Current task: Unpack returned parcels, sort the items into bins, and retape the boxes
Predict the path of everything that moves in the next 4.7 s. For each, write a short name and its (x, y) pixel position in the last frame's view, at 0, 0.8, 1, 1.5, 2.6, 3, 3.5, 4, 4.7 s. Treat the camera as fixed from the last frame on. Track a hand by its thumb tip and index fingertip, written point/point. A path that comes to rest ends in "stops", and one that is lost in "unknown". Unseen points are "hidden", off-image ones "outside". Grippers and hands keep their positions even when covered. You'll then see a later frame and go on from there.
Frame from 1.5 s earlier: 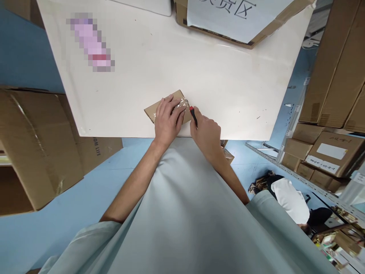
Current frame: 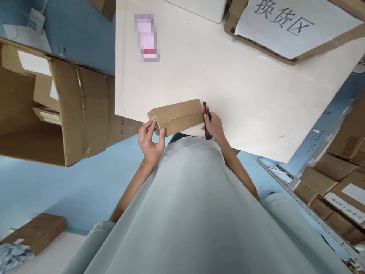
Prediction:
small brown cardboard box: (177, 117) (190, 113) (190, 113) (189, 113) (192, 114) (188, 113) (182, 114) (184, 112) (188, 109)
red and black utility knife: (207, 120) (190, 121) (182, 119) (181, 115) (228, 116) (216, 117) (213, 122) (209, 120) (181, 124)
left hand: (162, 130)/(156, 118) (174, 117)/(175, 109) (174, 116)/(175, 110) (175, 117)/(176, 110) (173, 116)/(171, 109) (169, 117)/(165, 110) (158, 116)/(155, 108) unknown
right hand: (205, 114)/(204, 118) (189, 122)/(189, 116) (178, 119)/(182, 114) (187, 118)/(182, 113) (232, 117)/(227, 116) (216, 117)/(211, 115) (211, 117)/(208, 121) (206, 119)/(203, 116) (174, 123)/(176, 118)

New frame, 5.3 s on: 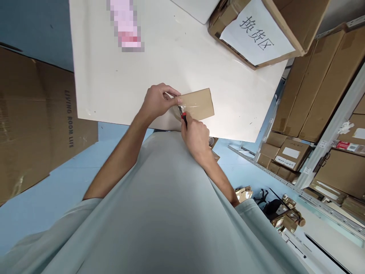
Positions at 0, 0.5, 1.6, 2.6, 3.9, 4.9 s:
small brown cardboard box: (196, 105) (195, 106) (191, 102) (193, 103) (172, 111) (193, 104)
red and black utility knife: (185, 119) hidden (211, 109) hidden (223, 115) (223, 115)
left hand: (183, 101)/(178, 96) (181, 102)/(178, 97) (208, 105)/(207, 105) (207, 106)/(205, 106) (159, 115)/(140, 109) (171, 99)/(170, 97)

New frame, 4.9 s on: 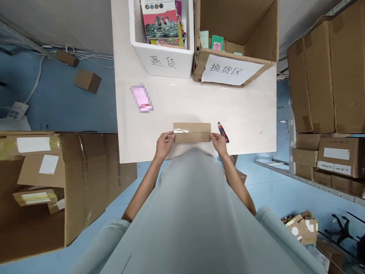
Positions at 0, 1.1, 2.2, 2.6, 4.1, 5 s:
white foam wrapping sheet: hidden (199, 131) (199, 131) (199, 131) (203, 129) (205, 125)
left hand: (173, 134)/(174, 132) (183, 147)/(172, 138) (184, 144)/(181, 132) (189, 140)/(190, 137) (192, 136)/(193, 135) (190, 127)/(191, 128)
right hand: (210, 133)/(209, 134) (208, 127)/(206, 125) (206, 122)/(208, 129) (199, 139)/(195, 136) (208, 143)/(208, 133) (205, 135)/(206, 120)

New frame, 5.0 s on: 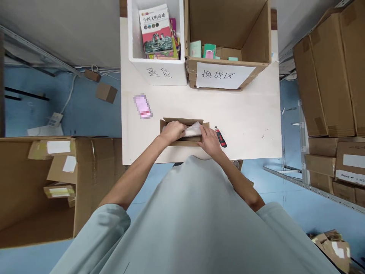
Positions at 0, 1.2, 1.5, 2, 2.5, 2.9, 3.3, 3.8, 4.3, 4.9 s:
small brown cardboard box: (184, 133) (148, 130) (121, 128) stops
white foam wrapping sheet: (191, 130) (176, 134) (179, 124) (181, 124) (202, 122) (200, 128) (158, 122) (188, 122) (183, 123) (161, 120)
cream paperback book with red top band: hidden hidden hidden (177, 125) (173, 130) (176, 133) (203, 125) (237, 112) (226, 124) (193, 118)
left hand: (182, 132)/(184, 133) (173, 135)/(170, 129) (186, 133)/(182, 129) (180, 131)/(182, 121) (161, 130)/(166, 124) (165, 132)/(169, 126) (156, 124)/(154, 123) (177, 132)/(187, 126) (189, 126)/(189, 118) (180, 134)/(183, 127)
right hand: (197, 140)/(198, 125) (193, 131)/(201, 127) (181, 136)/(187, 124) (195, 126)/(192, 133) (231, 117)/(230, 119) (203, 127)/(206, 123) (212, 128)/(216, 129) (242, 119)/(245, 121) (238, 125)/(237, 125) (207, 114)/(205, 111)

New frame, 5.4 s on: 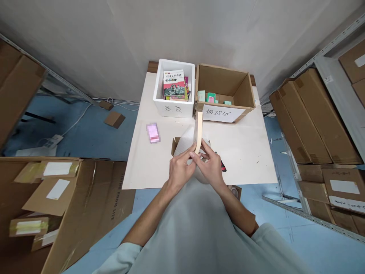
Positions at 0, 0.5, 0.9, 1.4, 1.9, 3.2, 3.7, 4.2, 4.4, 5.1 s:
white foam wrapping sheet: (188, 142) (188, 142) (188, 142) (188, 142) (188, 142) (188, 142) (190, 147) (190, 147) (193, 149) (190, 156)
cream paperback book with red top band: (198, 133) (196, 143) (197, 143) (202, 139) (200, 143) (185, 100) (174, 91) stops
left hand: (200, 156)/(201, 147) (181, 150)/(179, 140) (185, 157)/(184, 140) (206, 157)/(200, 144) (188, 151)/(186, 140) (169, 99)/(164, 94) (181, 169)/(187, 154) (183, 151)/(183, 141) (188, 153)/(193, 146) (188, 153)/(189, 150)
right hand: (190, 152)/(195, 137) (209, 147)/(203, 141) (211, 147)/(204, 141) (195, 152)/(197, 142) (216, 145)/(210, 139) (197, 96)/(197, 96) (193, 137)/(200, 129) (194, 146)/(191, 140) (194, 153)/(192, 149) (192, 156)/(187, 152)

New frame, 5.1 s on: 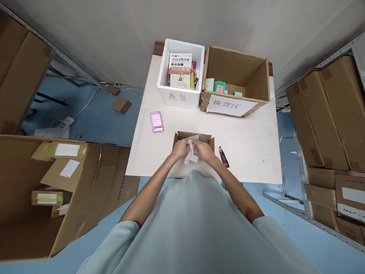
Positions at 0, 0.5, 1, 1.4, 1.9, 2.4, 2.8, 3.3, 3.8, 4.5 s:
small brown cardboard box: (194, 143) (194, 143) (194, 143) (199, 142) (205, 150) (242, 180) (286, 253) outside outside hidden
white foam wrapping sheet: (192, 150) (194, 142) (194, 143) (195, 144) (200, 149) (233, 169) (272, 233) outside hidden hidden
left hand: (190, 146)/(191, 143) (190, 148)/(192, 147) (171, 140)/(168, 138) (180, 143)/(175, 140) (186, 151)/(182, 149) (216, 168)/(212, 157) (264, 225)/(259, 206) outside (271, 253)/(272, 251) (174, 219)/(177, 208)
right hand: (195, 150)/(190, 145) (194, 146)/(191, 146) (218, 143)/(218, 142) (213, 149)/(210, 149) (216, 153)/(213, 150) (252, 194)/(245, 183) outside/(273, 256) outside outside (216, 211)/(214, 199)

